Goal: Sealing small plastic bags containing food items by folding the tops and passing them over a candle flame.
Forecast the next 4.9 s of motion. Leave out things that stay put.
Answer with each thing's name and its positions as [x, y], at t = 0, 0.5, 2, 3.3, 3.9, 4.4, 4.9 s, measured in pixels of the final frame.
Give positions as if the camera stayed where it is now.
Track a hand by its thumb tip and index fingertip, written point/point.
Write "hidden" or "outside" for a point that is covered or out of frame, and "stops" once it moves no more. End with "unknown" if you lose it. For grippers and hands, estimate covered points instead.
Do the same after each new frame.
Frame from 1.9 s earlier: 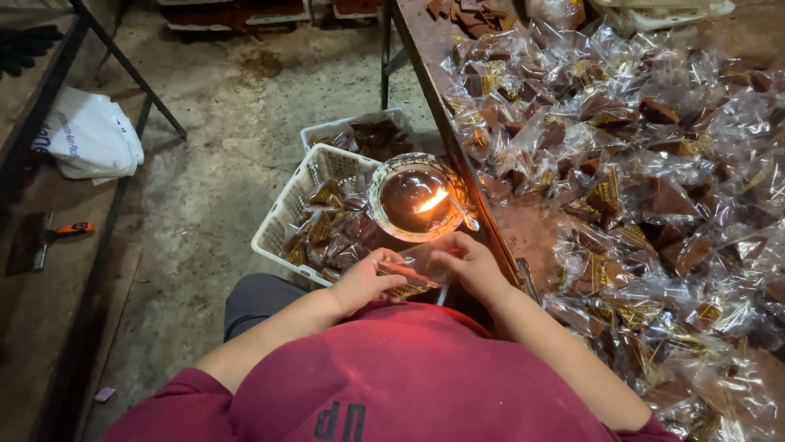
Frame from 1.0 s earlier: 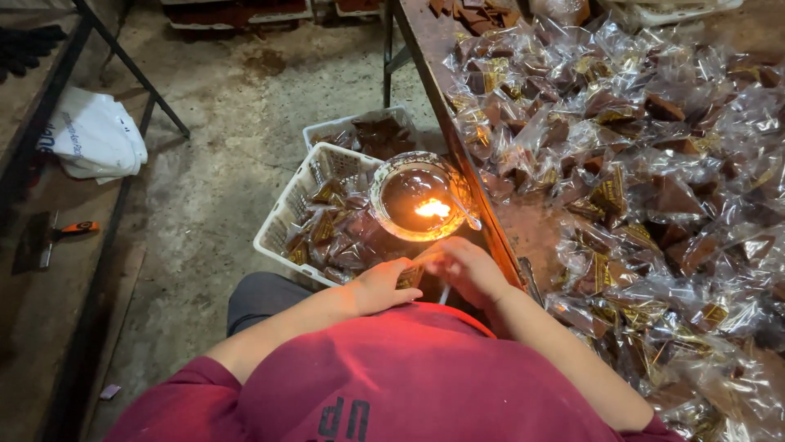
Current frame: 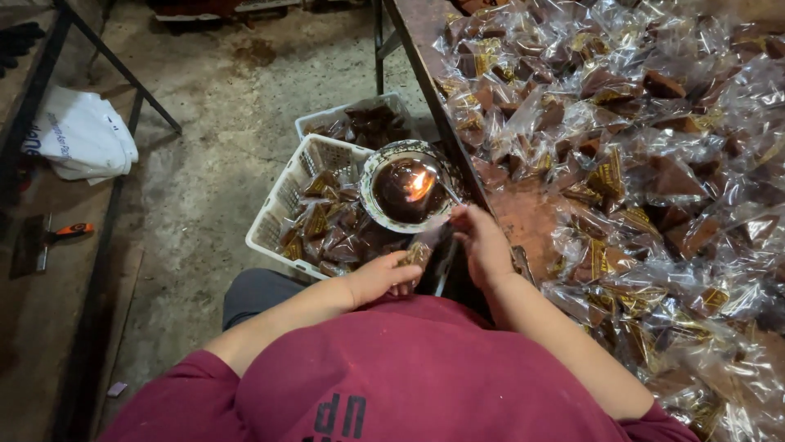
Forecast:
clear bag of brown food with gold label: [418, 253] [399, 246] hidden hidden hidden hidden hidden
left hand: [421, 269]/[420, 266] [402, 234]/[414, 250] [352, 289]/[349, 293] [331, 281]/[336, 288] [350, 300]/[343, 321] [340, 302]/[328, 319] [344, 301]/[330, 316]
right hand: [462, 210]/[447, 215] [454, 216]/[448, 221] [448, 227]/[447, 235] unknown

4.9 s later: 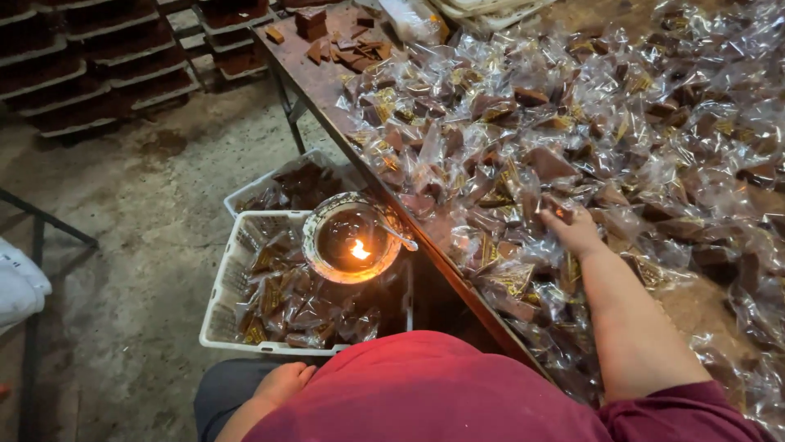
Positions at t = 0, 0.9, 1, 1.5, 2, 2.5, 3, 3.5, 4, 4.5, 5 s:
clear bag of brown food with gold label: [556, 209] [376, 301] [374, 317] [366, 311] [363, 297] [362, 317] [377, 310] [379, 311] [376, 308] [362, 290] [368, 305]
left hand: [315, 367]/[305, 387] [287, 372]/[288, 374] [282, 364]/[284, 376] [376, 298]/[371, 287] [353, 308]/[339, 287] [357, 306]/[350, 294] [355, 302]/[358, 303] [390, 326]/[376, 291] [392, 321]/[381, 302] [363, 284]/[374, 295] [372, 311]/[354, 289]
right hand: [541, 214]/[556, 210] [381, 320]/[357, 300] [387, 332]/[355, 321] [377, 317]/[354, 284] [385, 275]/[389, 277] [370, 317]/[366, 303] [387, 272]/[379, 252] [375, 293]/[379, 300] [383, 272]/[380, 269] [403, 253]/[398, 249] [378, 297]/[384, 294]

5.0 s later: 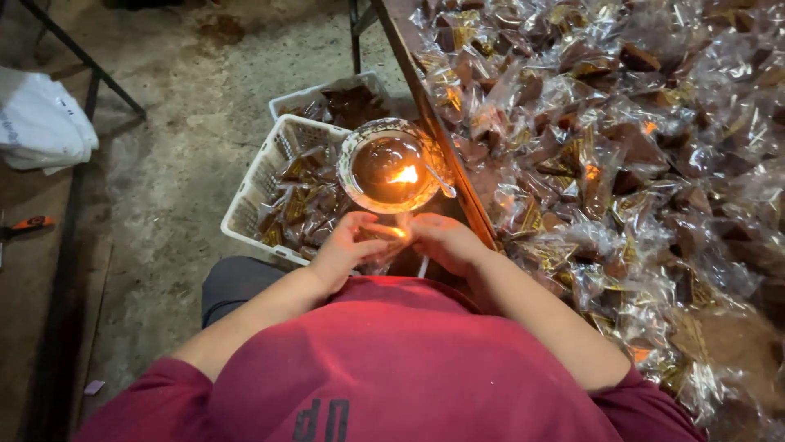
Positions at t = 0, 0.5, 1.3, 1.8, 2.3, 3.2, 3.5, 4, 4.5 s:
clear bag of brown food with gold label: [386, 238] [330, 223] hidden hidden hidden hidden hidden hidden hidden
clear bag of brown food with gold label: hidden [503, 188] [482, 200] [390, 246] [394, 254] [389, 252] [388, 247] [384, 226] [398, 238]
left hand: [389, 245]/[376, 219] [348, 223]/[320, 222] [383, 251]/[377, 225] [382, 255]/[375, 232] [387, 250]/[386, 251] [402, 270]/[397, 243] [401, 262]/[397, 241] [383, 211]/[387, 228] [400, 246]/[400, 242]
right hand: [399, 232]/[405, 232] [493, 190]/[499, 176] [499, 170]/[499, 171] [392, 240]/[396, 224] [399, 232]/[398, 198] [400, 227]/[405, 235] [389, 230]/[392, 229] [445, 193]/[436, 191] [413, 213]/[412, 212]

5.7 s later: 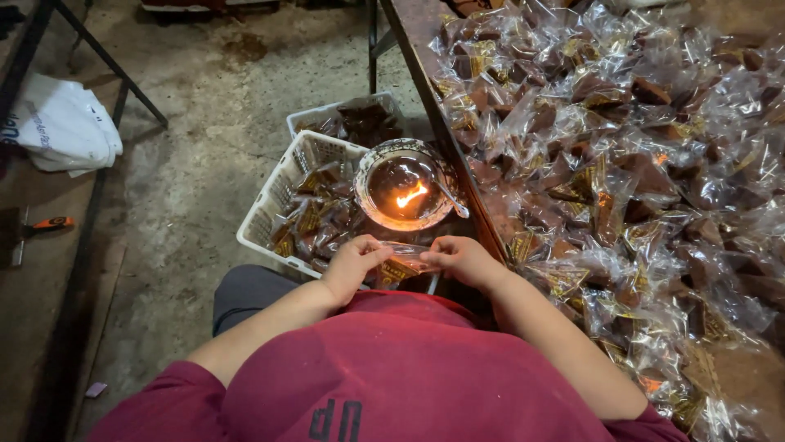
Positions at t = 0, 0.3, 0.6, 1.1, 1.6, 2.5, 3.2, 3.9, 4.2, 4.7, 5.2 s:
clear bag of brown food with gold label: [400, 265] [415, 268] [410, 259] [405, 239] [414, 244] hidden hidden hidden hidden hidden hidden
clear bag of brown food with gold label: hidden hidden hidden hidden hidden [515, 211] [400, 262] [399, 264] [412, 254] [402, 259] [395, 259]
left hand: [393, 251]/[384, 251] [425, 281]/[425, 254] [420, 282]/[408, 258] [403, 233]/[411, 246] [417, 252]/[417, 261] [372, 249]/[347, 237] [394, 263]/[391, 245] [400, 254]/[395, 245] [389, 251]/[391, 238] [392, 253]/[390, 253] [384, 245]/[381, 243]
right hand: [420, 260]/[430, 263] [409, 251]/[418, 261] [454, 214]/[449, 220] [458, 209]/[450, 205] [424, 227]/[424, 227] [519, 219]/[539, 195] [406, 266]/[409, 254] [404, 264]/[395, 245] [427, 238]/[417, 222] [432, 233]/[443, 198] [418, 246]/[424, 251]

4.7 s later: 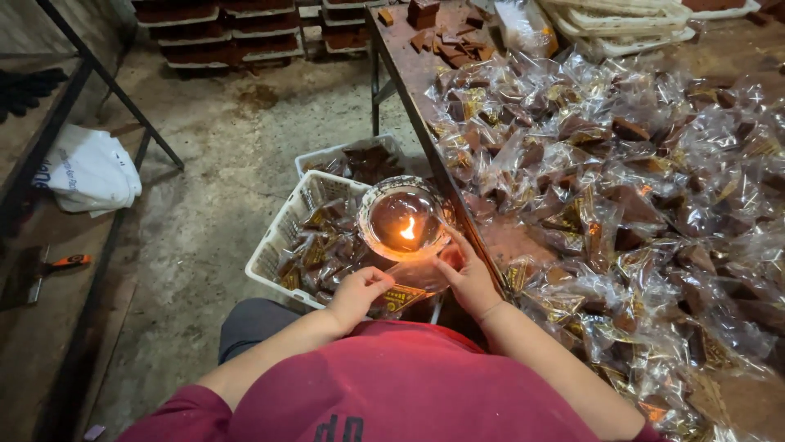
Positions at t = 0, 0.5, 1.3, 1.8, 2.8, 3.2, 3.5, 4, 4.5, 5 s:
clear bag of brown food with gold label: [406, 286] [399, 286] [401, 270] [416, 283] hidden hidden hidden hidden hidden hidden
clear bag of brown food with gold label: hidden hidden hidden hidden [507, 242] [407, 289] [409, 286] [400, 295] [407, 300] [396, 288]
left hand: [396, 281]/[394, 281] [388, 273]/[385, 271] [410, 267]/[415, 276] [422, 295]/[422, 297] [390, 281]/[392, 273] [411, 290]/[415, 281] [400, 291]/[391, 269] [400, 285]/[398, 277] [397, 291]/[390, 293] [387, 273]/[383, 278]
right hand: [434, 261]/[444, 227] [421, 273]/[427, 279] [457, 242]/[455, 250] [423, 262]/[421, 265] [506, 258]/[517, 241] [411, 298]/[423, 237] [423, 260]/[433, 244] [414, 281]/[417, 259] [421, 274]/[420, 261] [412, 274]/[416, 286]

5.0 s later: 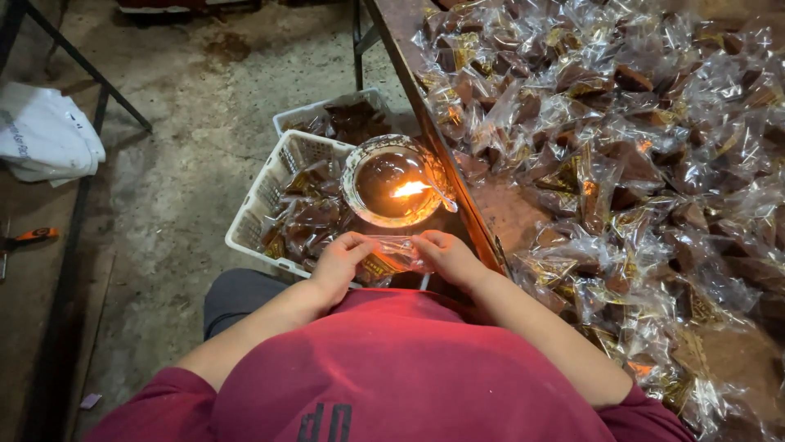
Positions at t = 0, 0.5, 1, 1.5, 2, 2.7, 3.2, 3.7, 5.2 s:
clear bag of brown food with gold label: [388, 258] [389, 257] [403, 263] [389, 244] [411, 253] [351, 255] hidden hidden hidden
clear bag of brown food with gold label: hidden hidden hidden hidden hidden hidden [535, 195] [379, 248] [390, 261]
left hand: [377, 243]/[374, 247] [375, 241]/[370, 248] [417, 282]/[411, 260] [400, 233]/[409, 238] [409, 261]/[411, 251] [349, 244]/[346, 249] [362, 244]/[370, 242] [374, 253]/[374, 237] [407, 284]/[396, 252]
right hand: [404, 243]/[408, 255] [413, 236]/[422, 248] [437, 219]/[436, 232] [438, 215]/[432, 220] [422, 222]/[418, 230] [497, 193]/[542, 172] [550, 188]/[552, 177] [425, 223]/[433, 216] [402, 234]/[403, 241]

